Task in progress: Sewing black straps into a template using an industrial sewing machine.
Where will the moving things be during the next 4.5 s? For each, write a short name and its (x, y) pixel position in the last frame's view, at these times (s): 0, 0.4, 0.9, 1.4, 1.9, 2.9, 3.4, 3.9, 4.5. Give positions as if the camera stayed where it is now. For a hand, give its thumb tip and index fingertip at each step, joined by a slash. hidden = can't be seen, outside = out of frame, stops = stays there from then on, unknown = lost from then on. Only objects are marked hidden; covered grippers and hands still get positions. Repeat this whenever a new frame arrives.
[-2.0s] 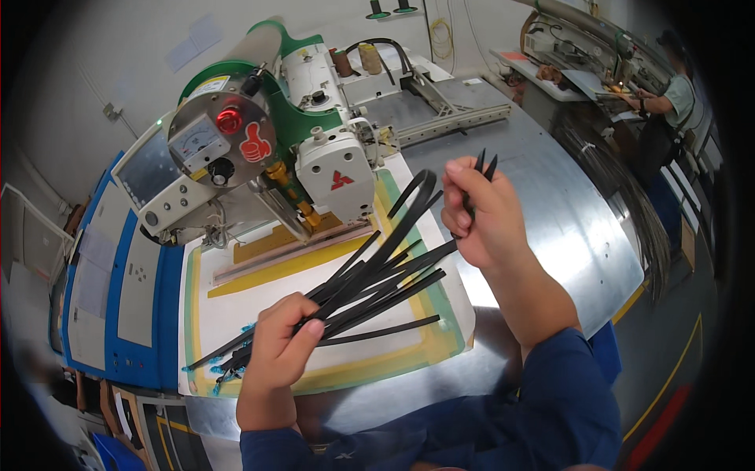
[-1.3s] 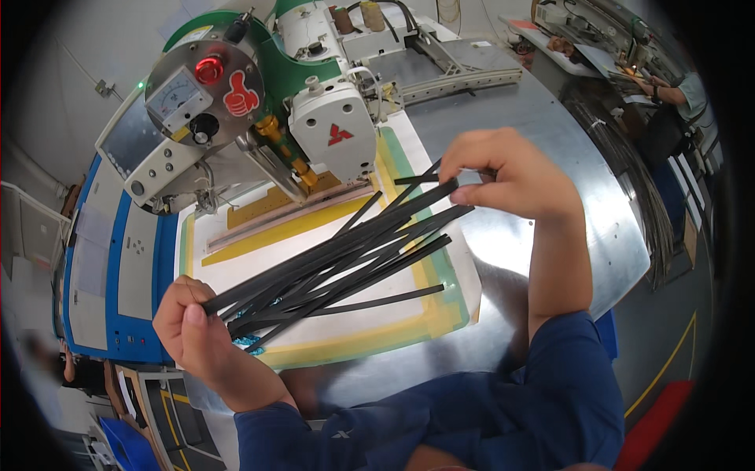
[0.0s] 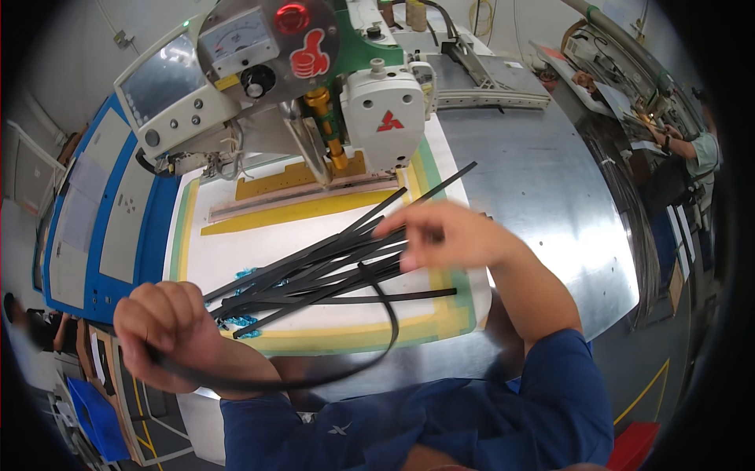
black strap with blue-wrapped clip: (304, 383) (289, 346) (445, 182) (512, 168) (504, 173) (537, 154) (548, 197) (612, 328) (622, 370)
black thread snips: hidden hidden (615, 183) (643, 187) (660, 210) (673, 205) (681, 204) (679, 320) (667, 370)
left hand: (123, 342)/(162, 351) (111, 292)/(149, 310) (142, 245)/(174, 257) (139, 217)/(167, 232) (137, 212)/(162, 229) (220, 224)/(218, 216) (268, 231)/(273, 234) (318, 237)/(317, 229) (251, 243)/(244, 243)
right hand: (405, 273)/(380, 236) (401, 354)/(386, 334) (584, 151)/(589, 116) (651, 156)/(656, 121) (650, 172)/(664, 134) (676, 172)/(662, 182) (679, 169)/(674, 199) unknown

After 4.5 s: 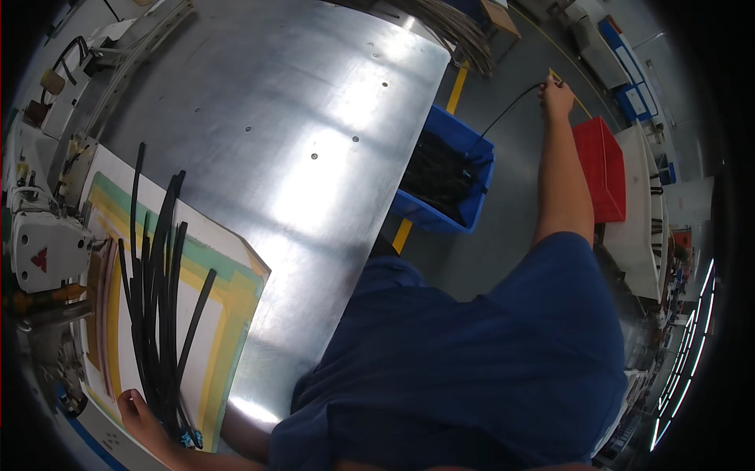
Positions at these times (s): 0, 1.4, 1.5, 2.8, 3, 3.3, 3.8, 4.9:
black strap with blue-wrapped clip: hidden (160, 367) (162, 371) (155, 320) (158, 318) (159, 321) (161, 315) (162, 314)
left hand: (130, 391)/(132, 393) (182, 449)/(163, 441) (186, 453)/(167, 445) (148, 393)/(143, 386) (157, 387)/(148, 379) stops
right hand: (548, 74)/(545, 81) (222, 316)/(177, 297) (214, 323)/(166, 305) (59, 383)/(57, 365) unknown

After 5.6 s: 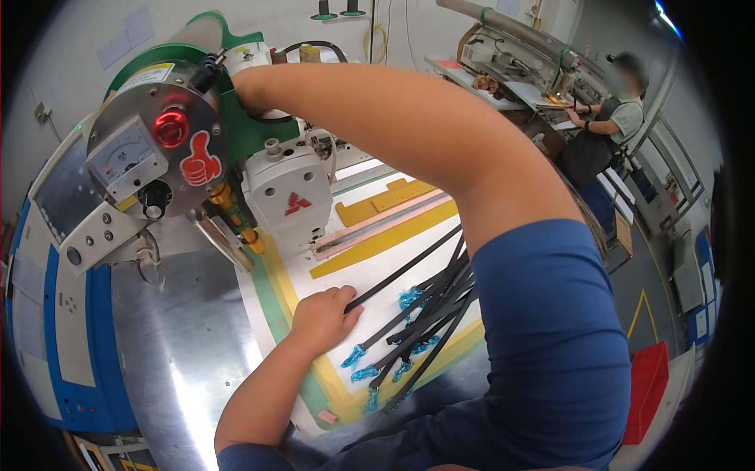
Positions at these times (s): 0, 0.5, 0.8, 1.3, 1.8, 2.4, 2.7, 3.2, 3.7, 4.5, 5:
black thread snips: hidden hidden hidden hidden hidden hidden (386, 231) (381, 240) (376, 237) stops
black strap with blue-wrapped clip: (423, 269) (426, 267) (420, 265) (424, 265) (419, 257) (396, 221) (398, 223) stops
right hand: (248, 114)/(246, 114) (279, 101)/(279, 100) (274, 109)/(273, 108) (292, 100)/(285, 103) (389, 286)/(377, 264) (372, 237)/(364, 227) (385, 233)/(370, 226) (384, 237)/(374, 228) (377, 237)/(365, 232) (375, 236)/(353, 236) (375, 234)/(352, 237)

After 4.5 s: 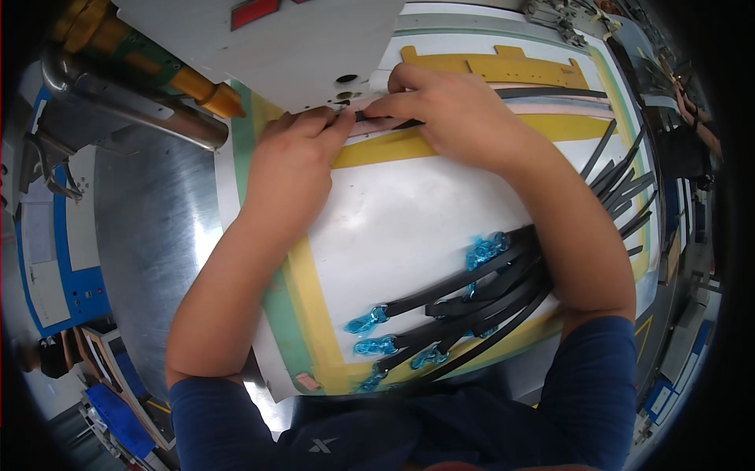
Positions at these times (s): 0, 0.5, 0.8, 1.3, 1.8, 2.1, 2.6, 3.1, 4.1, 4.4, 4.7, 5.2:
black thread snips: (412, 124) (415, 124) (418, 125) (421, 123) hidden hidden hidden hidden (397, 153) (395, 160) (389, 157) (398, 151)
black strap with blue-wrapped clip: (472, 99) (470, 98) (471, 99) (478, 100) (491, 95) (478, 99) (463, 98) (489, 101) (481, 102) (482, 101) (487, 99) (496, 99)
left hand: (312, 145)/(347, 114) (316, 142)/(350, 113) (320, 141)/(354, 114) (321, 142)/(360, 111) (320, 147)/(354, 114) (309, 144)/(349, 111) (306, 147)/(342, 111) (315, 148)/(348, 118) (357, 160)/(348, 139) (361, 167)/(347, 120) (360, 165)/(343, 123) (368, 161)/(348, 121)
right hand: (417, 115)/(380, 109) (418, 112)/(377, 111) (420, 111)/(376, 114) (420, 110)/(382, 111) (369, 113)/(386, 86) (435, 97)/(452, 59) (569, 96)/(587, 77) (609, 102)/(616, 100) (418, 150)/(408, 127) (415, 151)/(401, 117) (410, 149)/(402, 127) (416, 144)/(408, 125)

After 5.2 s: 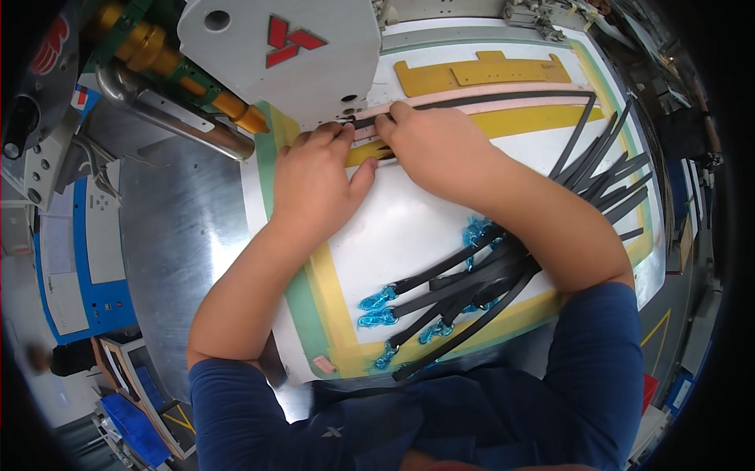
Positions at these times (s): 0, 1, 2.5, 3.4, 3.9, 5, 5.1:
black thread snips: (388, 154) (391, 154) (454, 128) (511, 113) (499, 112) (535, 105) (535, 105)
black strap with blue-wrapped clip: (470, 100) (469, 101) (484, 99) (460, 97) (456, 94) (447, 94) (447, 94)
left hand: (364, 164)/(345, 132) (366, 165)/(347, 131) (393, 157)/(377, 123) (408, 162)/(391, 120) (447, 152)/(430, 107) (499, 144)/(482, 100) (502, 143)/(485, 100)
right hand: (403, 147)/(395, 131) (407, 147)/(401, 135) (464, 127)/(436, 106) (514, 111)/(487, 100) (508, 112)/(481, 104) (543, 105)/(518, 97) (542, 105)/(517, 97)

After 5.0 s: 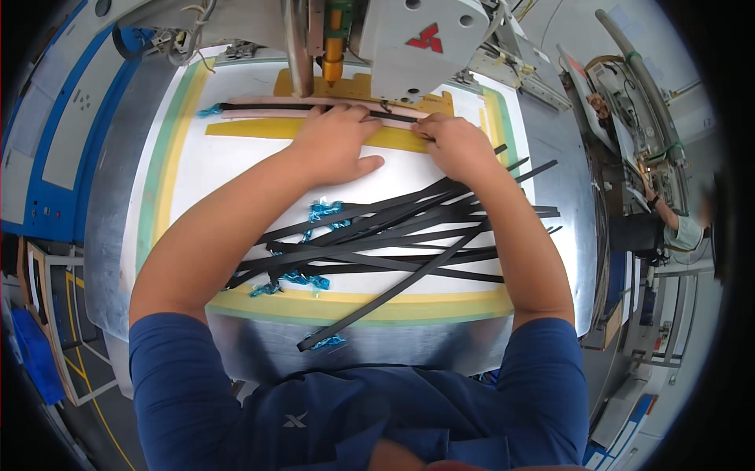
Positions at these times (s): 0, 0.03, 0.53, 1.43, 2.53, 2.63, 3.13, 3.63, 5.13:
black thread snips: (429, 140) (430, 140) (468, 146) (456, 150) (454, 148) (459, 147) (450, 133) hidden hidden
black strap with blue-wrapped clip: (348, 111) (348, 111) (343, 110) (338, 111) (337, 111) (335, 111) (325, 112) (321, 110) (370, 118)
left hand: (375, 159)/(376, 123) (378, 159)/(380, 123) (381, 159)/(382, 124) (414, 168)/(412, 133) (349, 160)/(348, 118) (317, 154)/(317, 114) (306, 151)/(302, 113) (310, 147)/(305, 113) (262, 158)/(267, 121)
right hand: (435, 140)/(417, 130) (434, 140)/(416, 130) (468, 145)/(451, 137) (461, 151)/(445, 138) (460, 153)/(448, 134) (463, 153)/(452, 135) (451, 142)/(451, 125) (452, 154)/(447, 133) (386, 246)/(397, 197)

